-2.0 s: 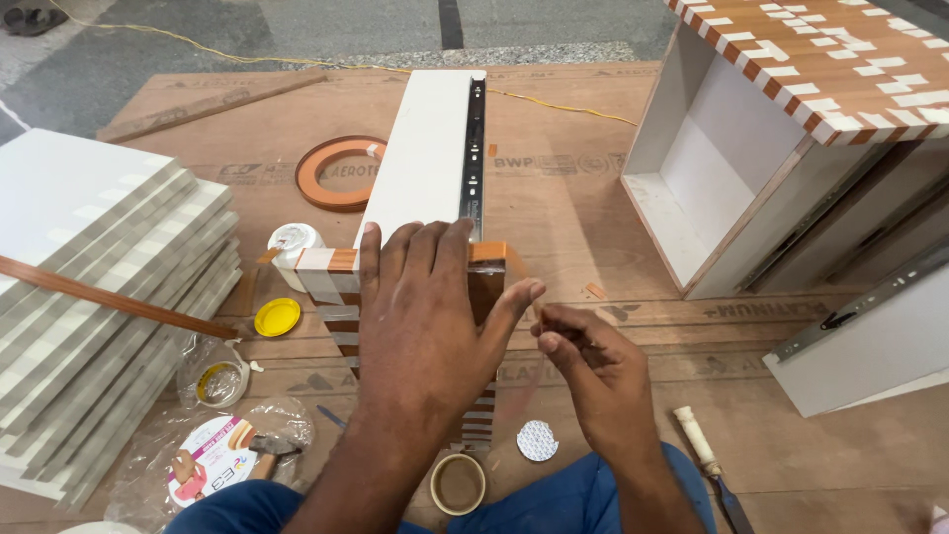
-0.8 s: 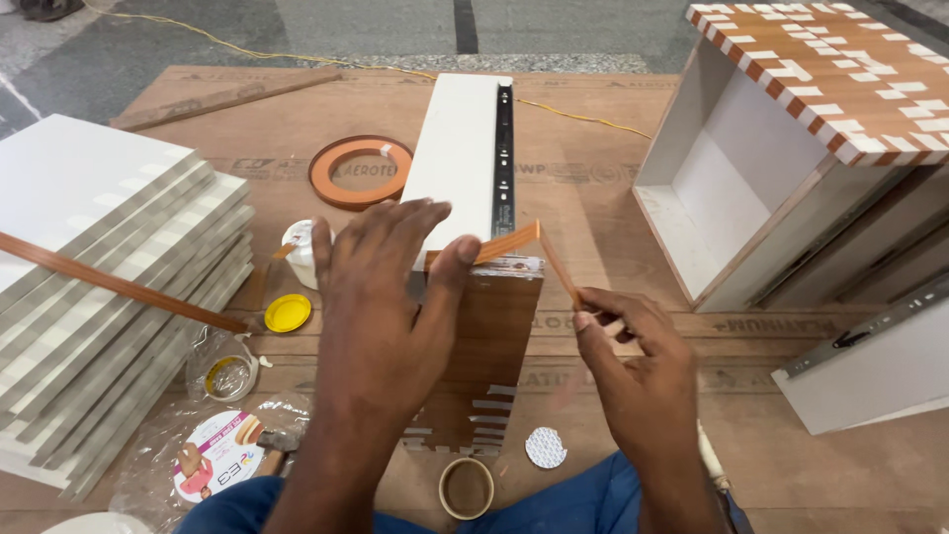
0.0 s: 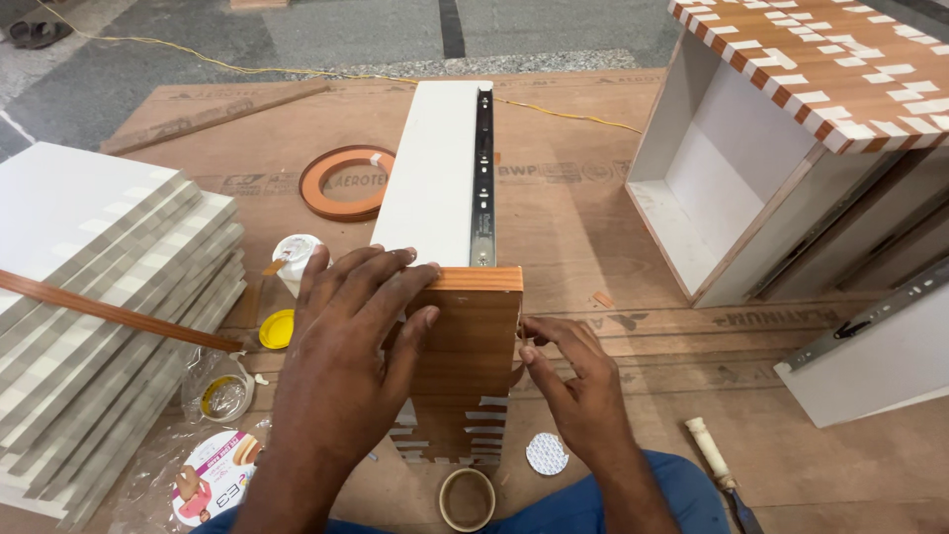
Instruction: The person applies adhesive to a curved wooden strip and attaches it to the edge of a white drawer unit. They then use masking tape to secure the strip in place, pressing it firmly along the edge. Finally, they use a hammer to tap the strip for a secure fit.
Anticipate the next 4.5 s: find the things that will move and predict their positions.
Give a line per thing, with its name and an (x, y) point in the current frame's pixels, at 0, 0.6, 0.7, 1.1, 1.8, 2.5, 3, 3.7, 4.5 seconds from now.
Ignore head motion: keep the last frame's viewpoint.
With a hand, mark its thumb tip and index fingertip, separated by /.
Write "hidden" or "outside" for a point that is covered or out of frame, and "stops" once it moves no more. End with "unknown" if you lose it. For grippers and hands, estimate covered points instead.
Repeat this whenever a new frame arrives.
white drawer with wood-grain front: (442, 264) (442, 264) (442, 264) (391, 301) (413, 303) (431, 279) stops
orange wood-grain edge strip: (520, 279) (458, 335) stops
cream masking tape roll: (467, 498) (467, 498) (467, 498) (454, 521) (471, 502) (515, 489) (491, 498) (414, 428) (438, 391)
left hand: (430, 315)/(430, 270) (373, 408)/(374, 388) (388, 446)/(389, 434) (465, 520)/(457, 506) (477, 525)/(476, 507) outside outside/(426, 463) (454, 439)/(473, 450) (456, 358)/(485, 399)
right hand: (527, 352)/(526, 320) (568, 367)/(576, 323) (591, 351)/(598, 316) (408, 328)/(424, 285) (428, 308)/(463, 273) (579, 489)/(547, 426) outside/(552, 358) (475, 298)/(490, 307) (452, 269)/(472, 271)

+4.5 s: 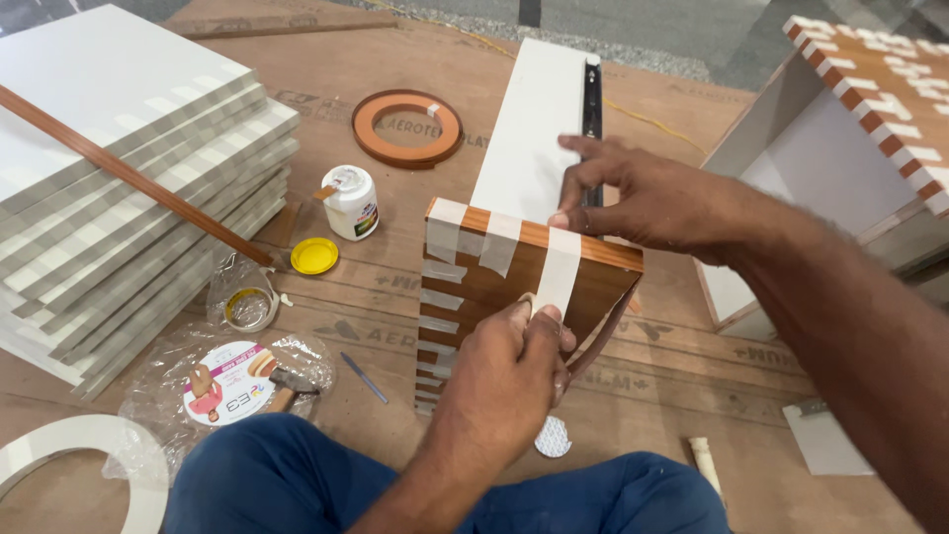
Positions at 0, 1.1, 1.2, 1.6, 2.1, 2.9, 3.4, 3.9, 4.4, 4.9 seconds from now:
cream masking tape roll: (537, 329) (541, 338) (539, 327) (570, 456) (564, 447) (592, 344) (584, 334) (577, 336) (578, 332) (576, 347)
left hand: (554, 304)/(567, 350) (549, 297)/(564, 345) (538, 285)/(559, 338) (589, 425)/(590, 474) (584, 454)/(573, 466) (620, 326)/(630, 368) (602, 317)/(620, 355) (600, 321)/(617, 356) (596, 320)/(612, 355) (597, 317)/(608, 359)
right hand: (556, 221)/(568, 228) (549, 283)/(587, 259) (544, 287)/(576, 252) (531, 297)/(562, 226) (536, 284)/(563, 234) (644, 196)/(643, 226) (604, 211)/(616, 217) (592, 248)/(567, 265) (647, 221)/(619, 238) (587, 277)/(608, 250)

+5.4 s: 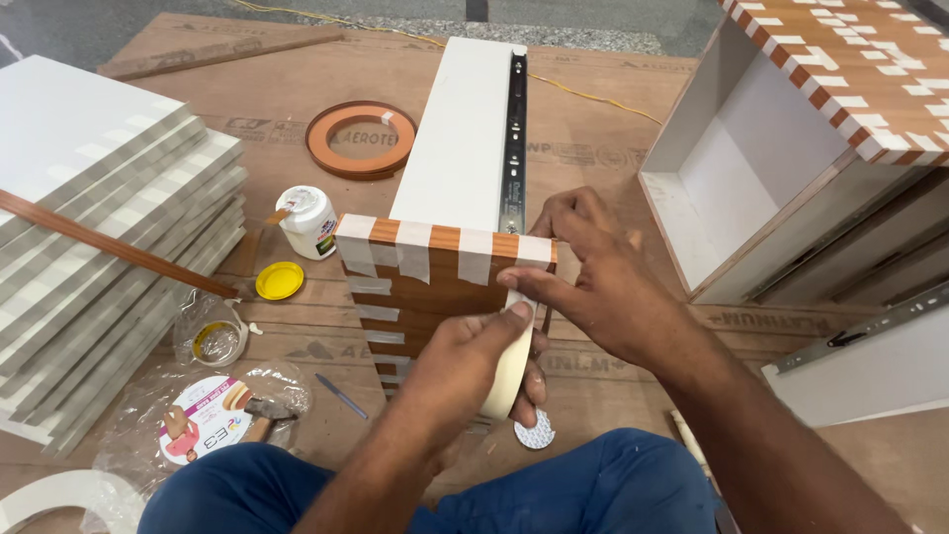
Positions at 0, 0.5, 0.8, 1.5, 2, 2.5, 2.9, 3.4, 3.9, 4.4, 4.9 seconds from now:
white drawer with wood-grain front: (452, 231) (452, 231) (452, 231) (452, 231) (455, 224) (410, 208) (399, 220) (468, 248) (501, 261) stops
orange wood-grain edge strip: (553, 252) (553, 252) (553, 252) (553, 252) (553, 252) (414, 191) (302, 156) (358, 251) (397, 322) stops
cream masking tape roll: (507, 363) (521, 459) (479, 463) (418, 470) stops
left hand: (519, 305)/(541, 349) (533, 383)/(544, 417) (437, 457)/(431, 455) (418, 274)/(393, 207) (495, 280)/(453, 215) (370, 236)/(324, 174) (228, 183)/(219, 211) (358, 272)/(330, 273) (406, 339)/(375, 325) (349, 332)/(350, 311) (357, 331)/(359, 317)
right hand: (504, 281)/(530, 254) (505, 291)/(537, 256) (514, 289)/(533, 242) (528, 312)/(548, 236) (504, 409)/(533, 348) (468, 393)/(486, 381) (529, 356)/(551, 339) (582, 339)/(609, 326) (595, 353)/(604, 333) (476, 338)/(466, 312) (483, 333)/(472, 321)

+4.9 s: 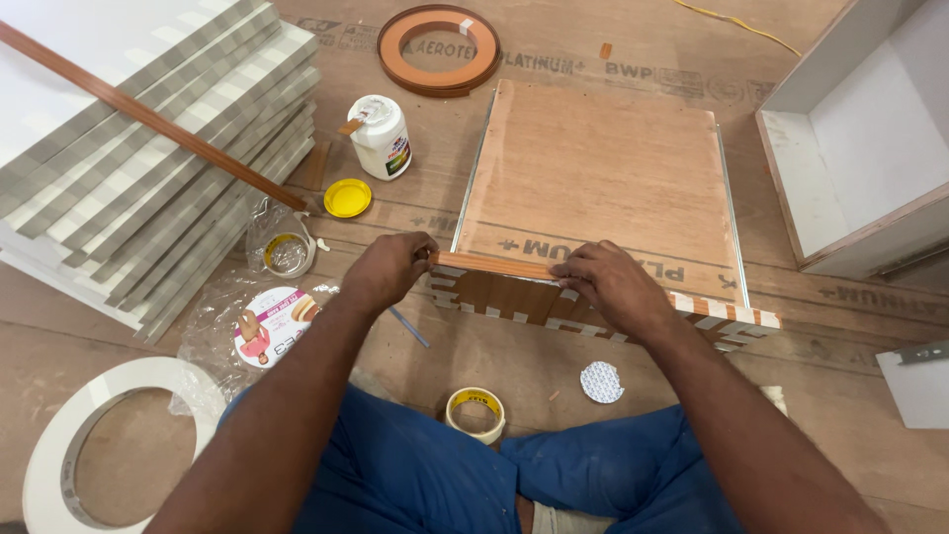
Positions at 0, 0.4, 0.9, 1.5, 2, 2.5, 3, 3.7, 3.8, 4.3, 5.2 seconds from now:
cream masking tape roll: (474, 415) (474, 415) (474, 415) (474, 415) (474, 415) (474, 415) (474, 415) (496, 414) (481, 382) (482, 362) (408, 336)
left hand: (429, 264)/(431, 249) (435, 263)/(435, 252) (432, 264)/(434, 253) (430, 266)/(434, 246) (431, 264)/(437, 244) (468, 330)/(471, 294) (632, 503)/(568, 401) (501, 426)/(488, 414) (502, 404)/(489, 391) (512, 392)/(512, 352) (458, 345)/(463, 338)
right hand: (565, 284)/(554, 269) (566, 292)/(556, 274) (567, 292)/(559, 276) (538, 281)/(544, 263) (538, 279)/(545, 266) (548, 274)/(555, 240) (623, 361)/(573, 338) (564, 343)/(552, 345) (561, 346)/(553, 337) (506, 388)/(504, 329) (459, 298)/(456, 297)

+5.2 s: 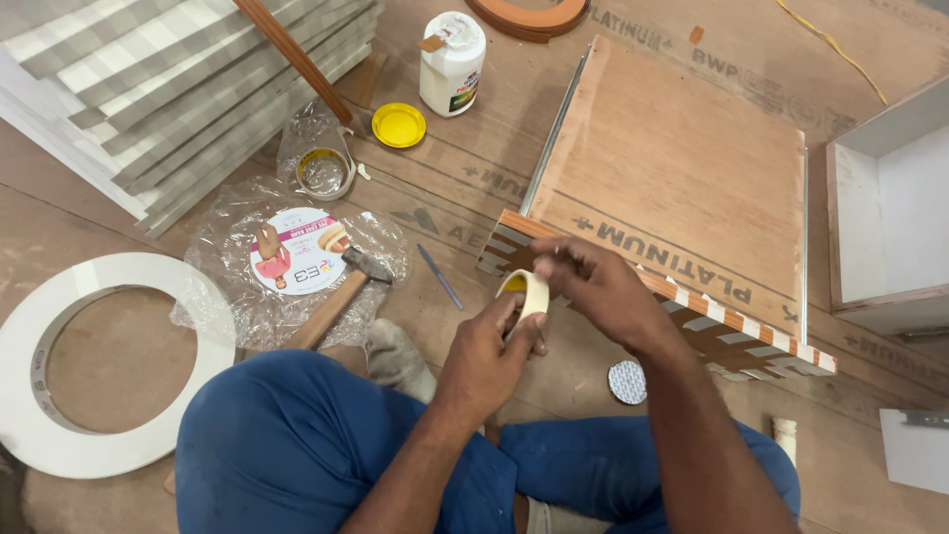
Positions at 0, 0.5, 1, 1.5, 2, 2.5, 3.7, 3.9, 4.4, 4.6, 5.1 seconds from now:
cream masking tape roll: (523, 300) (441, 202) (489, 160) (487, 217) stops
wooden-handled hammer: (323, 316) (323, 316) (323, 316) (323, 316) (336, 265) (376, 233) (433, 346) (431, 346) (436, 363) (435, 356) (440, 351)
left hand: (543, 317)/(542, 310) (469, 207)/(446, 197) (524, 151)/(494, 156) (436, 206)/(431, 200) (360, 247)/(351, 232) (388, 57)/(399, 87) (484, 249)/(470, 203) (486, 247)/(474, 204) (484, 259)/(472, 210) (483, 256)/(468, 207) (492, 255)/(474, 199)
right hand: (548, 266)/(538, 263) (527, 243)/(549, 215) (534, 242)/(552, 225) (524, 232)/(533, 211) (530, 223)/(542, 210) (533, 225)/(545, 210) stops

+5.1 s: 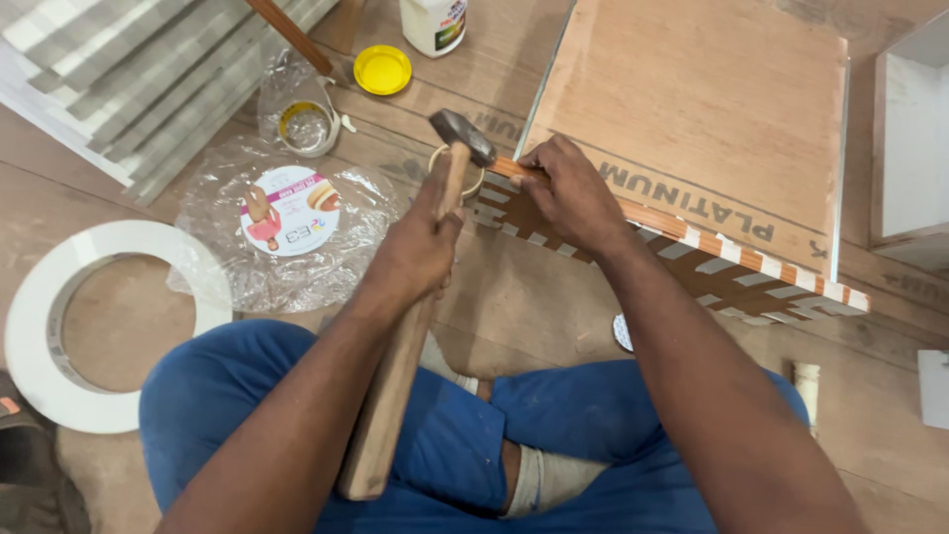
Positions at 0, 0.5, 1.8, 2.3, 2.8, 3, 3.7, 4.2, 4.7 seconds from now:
cream masking tape roll: (460, 172) (460, 172) (475, 213) (474, 227) (480, 224) (486, 215) stops
wooden-handled hammer: (411, 314) (257, 228) (235, 298) stops
left hand: (461, 212)/(441, 151) (326, 147)/(307, 96) (473, 223)/(469, 223) (497, 242)/(497, 247) (500, 208)/(508, 230) (494, 203)/(504, 222) (494, 195)/(503, 222) stops
right hand: (519, 180)/(529, 167) (517, 211)/(500, 163) (504, 228)/(506, 202) (506, 210)/(507, 211) (510, 152)/(519, 169) (506, 156)/(516, 165) (504, 150)/(523, 158) (512, 175)/(515, 164) (497, 154)/(506, 147)

